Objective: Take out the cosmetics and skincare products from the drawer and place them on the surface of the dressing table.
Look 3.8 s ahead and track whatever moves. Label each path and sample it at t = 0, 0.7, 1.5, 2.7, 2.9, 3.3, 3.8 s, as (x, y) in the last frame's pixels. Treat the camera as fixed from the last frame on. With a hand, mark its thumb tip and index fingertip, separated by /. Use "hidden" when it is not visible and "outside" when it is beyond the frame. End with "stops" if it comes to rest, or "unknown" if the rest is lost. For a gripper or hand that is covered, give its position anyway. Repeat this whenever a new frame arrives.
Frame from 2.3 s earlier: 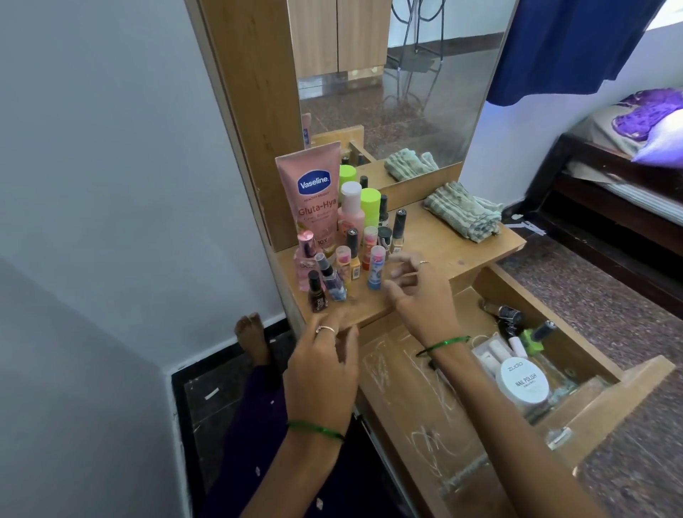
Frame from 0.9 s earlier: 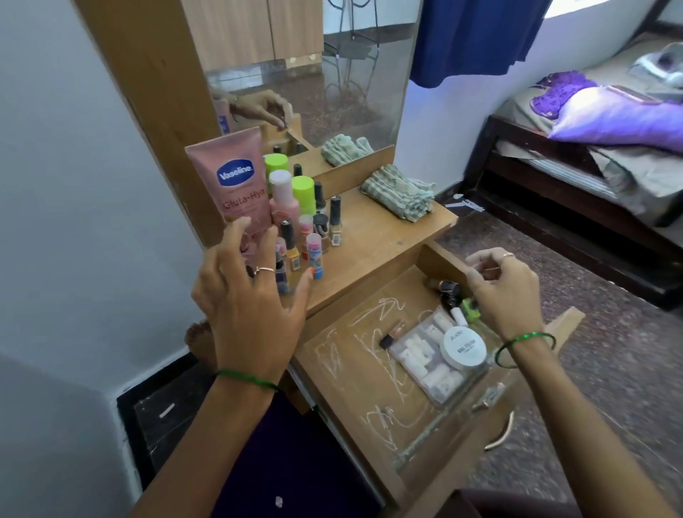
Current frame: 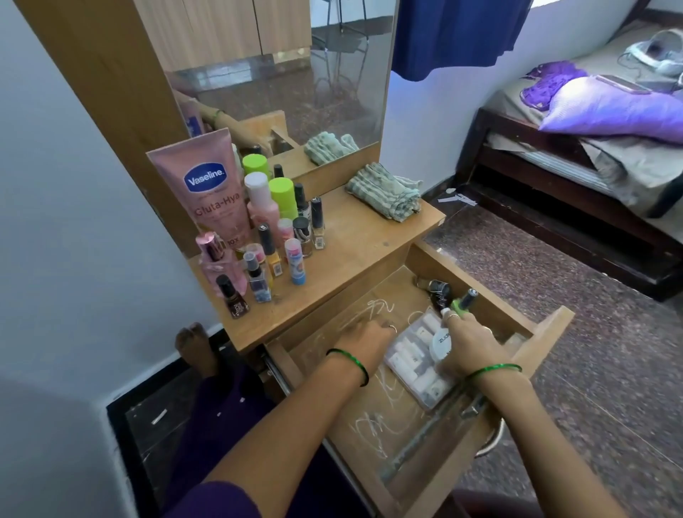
round white jar: (442, 344) (342, 202) (324, 201) stops
clear plastic box of false nails: (423, 361) (423, 361) (423, 361) (431, 372) (432, 373) (429, 333) (390, 260)
peach lip gloss with square black cap: (373, 345) (369, 348) (368, 275) (350, 344) stops
left hand: (371, 341)/(387, 334) (351, 339)/(360, 340) (375, 275)/(366, 290) (359, 342)/(352, 337) (359, 344)/(351, 330) (353, 345)/(345, 332) (352, 344)/(344, 331)
right hand: (441, 362)/(444, 314) (337, 220)/(342, 186) (339, 206)/(347, 208) (432, 373)/(409, 328) (426, 368)/(409, 330) (424, 316)/(429, 308) (406, 251)/(410, 257)

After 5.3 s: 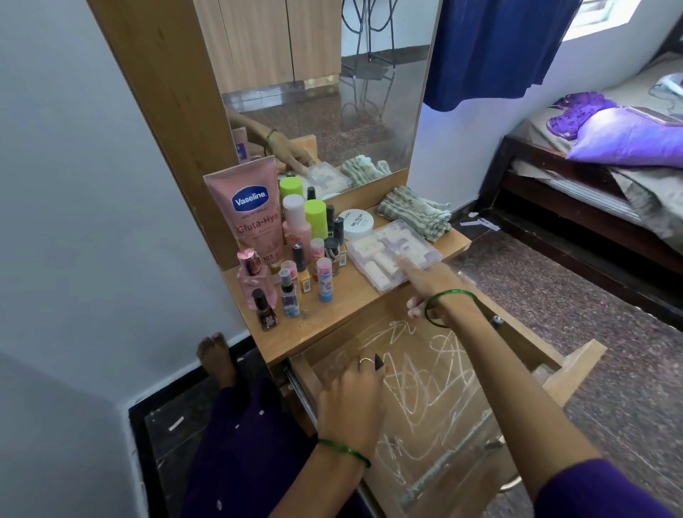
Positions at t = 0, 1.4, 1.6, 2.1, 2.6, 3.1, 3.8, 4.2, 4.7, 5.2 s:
peach lip gloss with square black cap: (378, 364) (363, 265) stops
green nail polish bottle: hidden (489, 334) (487, 337) (440, 299) (346, 281) (337, 282) (341, 274) stops
small glass bottle with wide dark cap: (453, 310) (453, 310) (453, 310) (453, 310) (453, 310) (453, 310) (453, 310) (443, 303) (426, 291) (319, 305)
left hand: (388, 361)/(380, 357) (368, 269)/(353, 257) (368, 269)/(351, 258) (397, 364)/(388, 348) (400, 387)/(402, 387) (389, 396)/(397, 392) (393, 387)/(396, 393) (390, 387)/(393, 393) (387, 392)/(390, 393) (379, 395)/(386, 394)
right hand: (400, 251)/(411, 279) (487, 311)/(494, 311) (482, 322)/(493, 322) (445, 283)/(453, 280) (353, 254)/(351, 257) (335, 257)/(339, 254) (467, 312)/(460, 312) (454, 317)/(452, 297) (416, 303)/(422, 295) (305, 312)/(320, 302)

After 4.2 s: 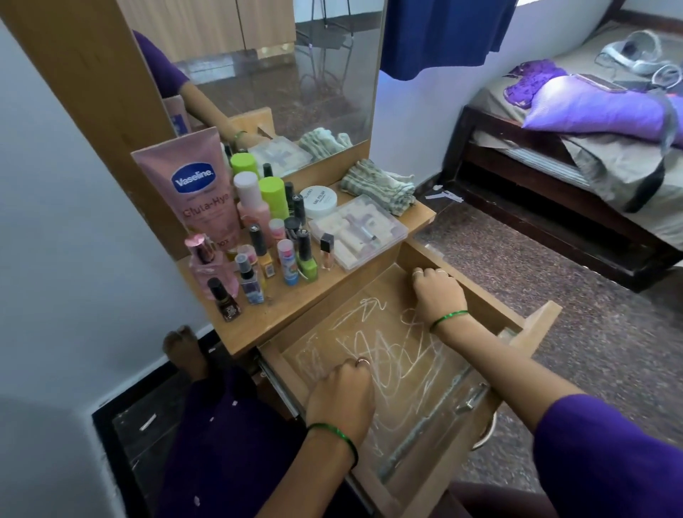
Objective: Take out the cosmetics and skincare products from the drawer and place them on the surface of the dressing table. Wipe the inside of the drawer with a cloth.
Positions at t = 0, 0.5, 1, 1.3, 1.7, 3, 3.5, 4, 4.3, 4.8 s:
small glass bottle with wide dark cap: (410, 277) (392, 267) (283, 290) (277, 282) stops
dark nail polish with white cap: (432, 309) (432, 309) (432, 309) (432, 309) (432, 309) (327, 293) (245, 302) stops
left hand: (362, 365)/(366, 370) (360, 370)/(363, 371) (351, 374)/(359, 372) (350, 378)/(352, 389) (330, 376)/(337, 380) (368, 363)/(361, 379) unknown
right hand: (421, 290)/(419, 270) (382, 280)/(388, 271) (267, 298)/(283, 287) (271, 293)/(276, 270) (306, 303)/(317, 298) (324, 289)/(333, 288) (234, 301)/(249, 305) (256, 255)/(283, 257) (380, 172)/(381, 172) (383, 182)/(384, 174)

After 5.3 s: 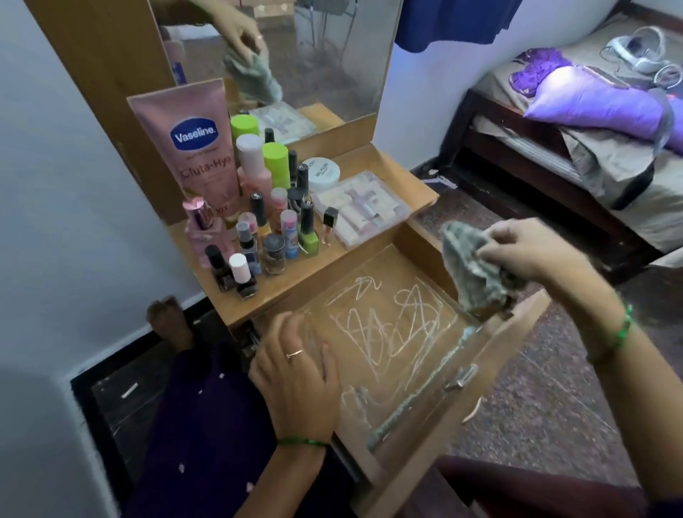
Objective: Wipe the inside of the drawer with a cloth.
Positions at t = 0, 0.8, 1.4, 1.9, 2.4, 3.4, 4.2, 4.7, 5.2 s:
green checked cloth: (477, 269) (394, 264) (349, 302) (323, 326) (350, 366) (398, 293) (443, 312) (431, 299) (368, 388)
left hand: (326, 347)/(302, 319) (296, 339)/(257, 319) (293, 334)/(256, 320) (292, 328)/(256, 318) (288, 334)/(254, 322) (291, 337)/(259, 322) (290, 339)/(261, 319) (290, 338)/(259, 323) (289, 338)/(256, 322)
right hand: (480, 256)/(474, 256) (388, 272)/(390, 247) (335, 313)/(333, 282) (311, 357)/(293, 322) (363, 412)/(341, 388) (380, 307)/(382, 290) (430, 310)/(434, 289) (429, 300)/(422, 283) (365, 393)/(354, 353)

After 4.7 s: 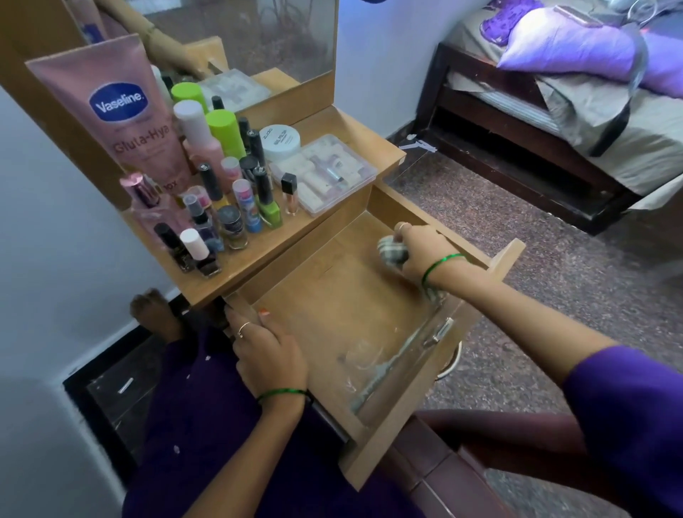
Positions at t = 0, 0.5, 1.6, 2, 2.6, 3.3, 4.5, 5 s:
green checked cloth: (402, 258) (348, 352) (360, 388) (417, 303) (409, 320) (370, 351) (361, 363) (363, 348)
right hand: (402, 261)/(395, 245) (346, 359)/(333, 322) (358, 372)/(342, 398) (417, 323)/(418, 307) (401, 312)/(403, 306) (355, 358)/(360, 348) (352, 385)/(357, 363) (355, 346)/(347, 330)

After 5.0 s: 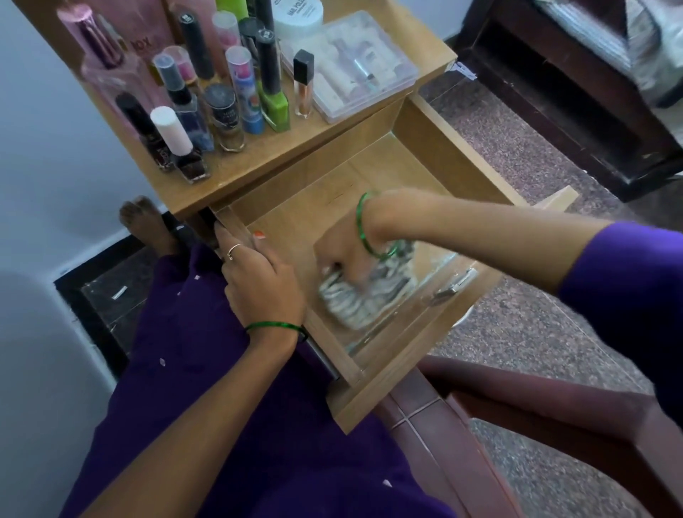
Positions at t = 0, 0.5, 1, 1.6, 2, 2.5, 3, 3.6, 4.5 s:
green checked cloth: (367, 288) (393, 283) (386, 276) (385, 255) (359, 316) (445, 220) (402, 218) (438, 203) (428, 180)
right hand: (359, 285)/(352, 267) (388, 259)/(394, 257) (382, 274)/(372, 256) (378, 244)/(374, 238) (366, 309)/(348, 299) (440, 197)/(429, 200) (388, 208)/(393, 197) (438, 212)/(444, 194) (427, 206)/(437, 170)

